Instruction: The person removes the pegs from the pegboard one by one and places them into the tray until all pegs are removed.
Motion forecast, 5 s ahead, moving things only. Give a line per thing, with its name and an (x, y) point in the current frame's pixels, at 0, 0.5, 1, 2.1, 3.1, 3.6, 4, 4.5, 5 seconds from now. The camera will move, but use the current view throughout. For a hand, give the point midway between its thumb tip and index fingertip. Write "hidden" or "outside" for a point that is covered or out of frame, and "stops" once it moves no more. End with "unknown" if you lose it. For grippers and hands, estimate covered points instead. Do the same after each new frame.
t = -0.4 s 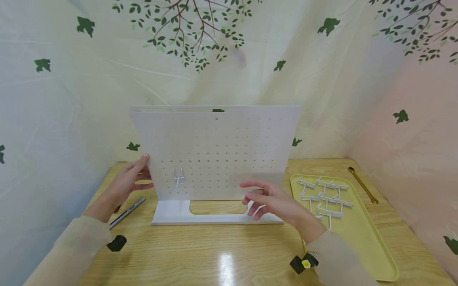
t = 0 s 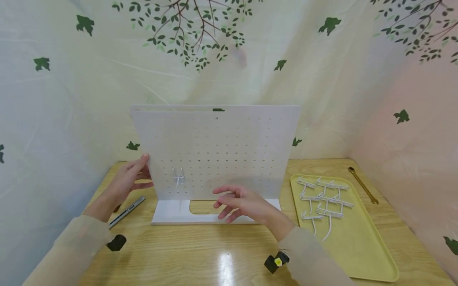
white peg hook: (178, 179) (178, 179) (178, 179) (178, 178) (182, 180) (203, 178) (210, 177) (234, 172) (279, 182)
right hand: (216, 196) (194, 191) (178, 184) (174, 184) (179, 190) (202, 187) (209, 188) (234, 185) (279, 195)

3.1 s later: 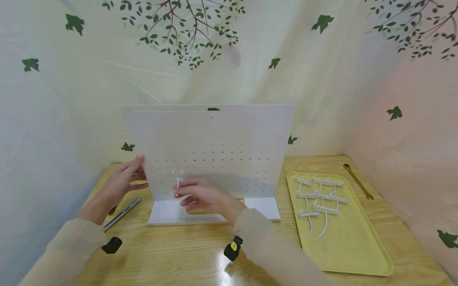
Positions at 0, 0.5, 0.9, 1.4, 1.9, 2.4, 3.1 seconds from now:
white peg hook: (178, 180) (199, 177) (206, 177) (230, 171) (275, 180) (327, 193) (344, 216)
right hand: (175, 191) (198, 187) (205, 188) (230, 185) (275, 193) (326, 203) (344, 222)

